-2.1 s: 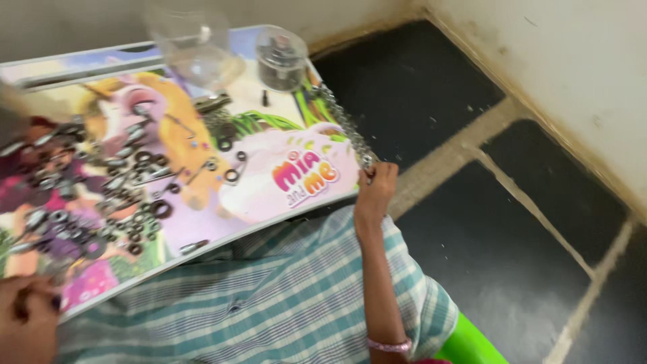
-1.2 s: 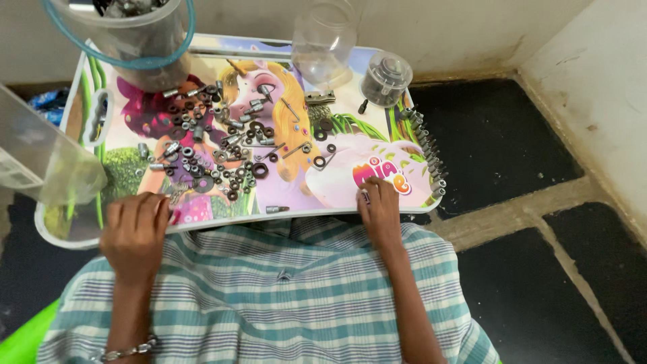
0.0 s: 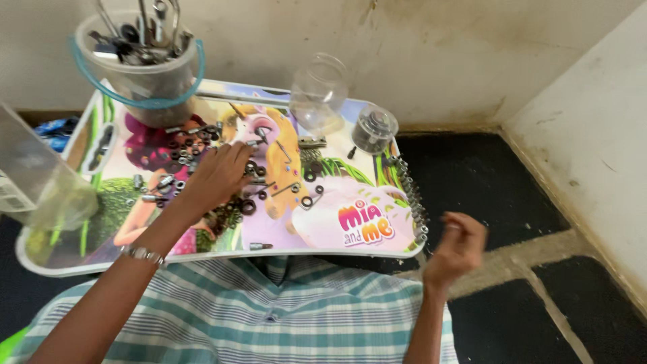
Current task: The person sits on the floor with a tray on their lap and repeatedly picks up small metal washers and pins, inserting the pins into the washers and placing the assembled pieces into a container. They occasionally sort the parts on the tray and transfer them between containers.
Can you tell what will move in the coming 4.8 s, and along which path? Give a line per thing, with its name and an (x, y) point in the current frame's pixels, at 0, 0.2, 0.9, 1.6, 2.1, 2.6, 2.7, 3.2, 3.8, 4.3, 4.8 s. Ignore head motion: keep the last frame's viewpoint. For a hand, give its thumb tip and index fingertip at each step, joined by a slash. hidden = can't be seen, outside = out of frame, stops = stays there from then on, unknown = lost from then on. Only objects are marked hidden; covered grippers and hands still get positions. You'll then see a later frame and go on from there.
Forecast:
left hand: (247, 182)/(244, 159) (243, 172)/(242, 160) (406, 241)/(404, 235) (407, 241)/(408, 232) (377, 224)/(377, 214) (249, 182)/(245, 180) (248, 184)/(244, 178) (306, 196)/(306, 188) (409, 249)/(412, 241) (415, 246)/(413, 237) (362, 255)/(361, 244)
right hand: (451, 224)/(448, 218) (485, 239)/(482, 234) (436, 235)/(446, 230) (430, 231)/(442, 226) (454, 242)/(466, 236) (460, 245)/(465, 238) (462, 245)/(467, 239) (459, 245)/(460, 239) (444, 242)/(450, 228) (444, 239)/(447, 227) (456, 248)/(459, 237)

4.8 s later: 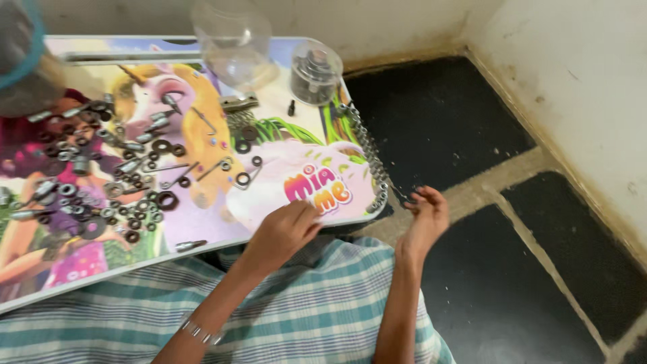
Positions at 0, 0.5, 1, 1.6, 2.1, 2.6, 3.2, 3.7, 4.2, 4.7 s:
small silver socket bit: (145, 138) (145, 138) (145, 138) (145, 138) (145, 138) (145, 138) (145, 138) (145, 138) (145, 138) (159, 139)
bunch of small metal pins: hidden hidden (76, 241) (72, 242) (70, 250) (52, 249) (60, 248) (62, 255) (70, 246) (73, 243)
left hand: (319, 229)/(314, 218) (102, 230)/(87, 229) (87, 230)/(75, 228) (84, 230)/(72, 229) (79, 240)/(72, 232) (56, 256)/(66, 245) (61, 259)/(73, 246) (63, 259)/(76, 244) (80, 236)/(80, 230) (82, 238)/(82, 231)
right hand: (424, 201)/(426, 188) (343, 200)/(340, 194) (218, 187)/(208, 179) (151, 144)/(154, 141) (182, 142)/(190, 138) (392, 209)/(396, 199) (370, 207)/(374, 196) (370, 206)/(378, 196) (221, 173)/(218, 165) (176, 140)/(184, 136)

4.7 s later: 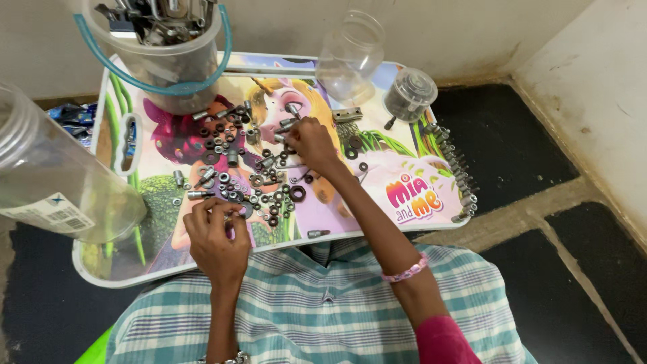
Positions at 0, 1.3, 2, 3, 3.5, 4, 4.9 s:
silver socket with dark bit: (285, 128) (285, 128) (285, 128) (280, 131) (383, 152) (454, 201) (459, 212)
small silver socket bit: (281, 138) (468, 209) hidden hidden hidden hidden hidden
bunch of small metal pins: (229, 218) (213, 221) (215, 221) (225, 223) (222, 224) (214, 222) (213, 223)
left hand: (235, 216)/(238, 209) (216, 223)/(222, 216) (222, 221)/(225, 213) (231, 216)/(232, 209) (228, 218)/(230, 212) (216, 225)/(225, 216) (219, 228)/(223, 218)
right hand: (288, 139)/(294, 136) (458, 212)/(458, 207) (420, 192)/(428, 184) (286, 136)/(283, 131) (377, 159)/(387, 150) (449, 206)/(451, 199) (452, 214)/(460, 208)

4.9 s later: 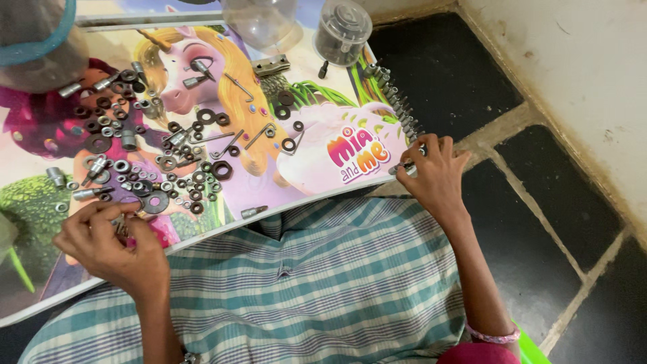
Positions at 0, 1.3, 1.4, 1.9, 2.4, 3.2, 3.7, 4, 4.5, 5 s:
silver socket with long thin bit: (201, 68) (201, 68) (201, 68) (201, 68) (201, 68) (201, 68) (201, 68) (201, 68) (205, 67) (336, 118)
bunch of small metal pins: (121, 224) (137, 231) (133, 234) (123, 229) (123, 224) (124, 223) (126, 230) (130, 230) (133, 226) (119, 226)
right hand: (401, 169)/(409, 161) (181, 94)/(188, 95) (227, 88)/(231, 86) (379, 163)/(379, 154) (383, 174)/(383, 166) (377, 149)/(375, 148) (291, 94)/(283, 78) (255, 82)/(239, 65) (223, 85)/(217, 83) (341, 108)/(341, 113)

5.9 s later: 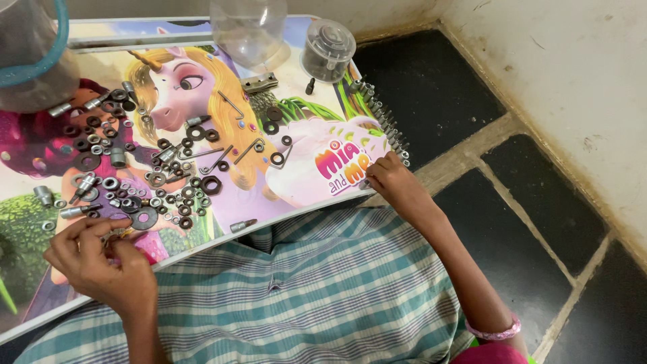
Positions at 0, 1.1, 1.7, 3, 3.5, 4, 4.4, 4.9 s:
short silver socket bit: (197, 120) (197, 120) (271, 127) (357, 186) (354, 186) hidden hidden hidden
left hand: (114, 249)/(128, 231) (125, 238)/(134, 228) (117, 242)/(127, 227) (112, 247)/(124, 231) (112, 246)/(124, 231) (115, 247)/(126, 229) (114, 240)/(122, 231) (116, 247)/(120, 231)
right hand: (367, 180)/(369, 175) (264, 134)/(254, 122) (282, 132)/(281, 126) (361, 184)/(356, 178) (355, 181)/(352, 180) (356, 183)/(355, 180) (328, 168)/(326, 159) (231, 168)/(223, 161)

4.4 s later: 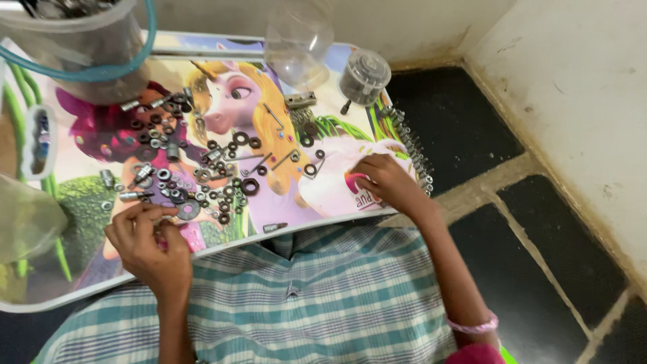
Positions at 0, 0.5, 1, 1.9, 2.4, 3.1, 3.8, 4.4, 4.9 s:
silver socket with dark screwdriver tip: (275, 226) (275, 226) (278, 224) (372, 197) (377, 202) (384, 207) stops
left hand: (165, 225)/(173, 217) (167, 231)/(173, 217) (166, 229)/(175, 221) (160, 235)/(172, 224) (162, 231)/(173, 223) (161, 235)/(171, 226) (154, 240)/(171, 222) (157, 231)/(172, 219) (158, 236)/(170, 223)
right hand: (358, 182)/(356, 173) (272, 172)/(265, 165) (280, 236)/(267, 215) (377, 202)/(371, 193) (384, 207)/(373, 194) (409, 173)/(396, 187) (385, 192)/(387, 196) stops

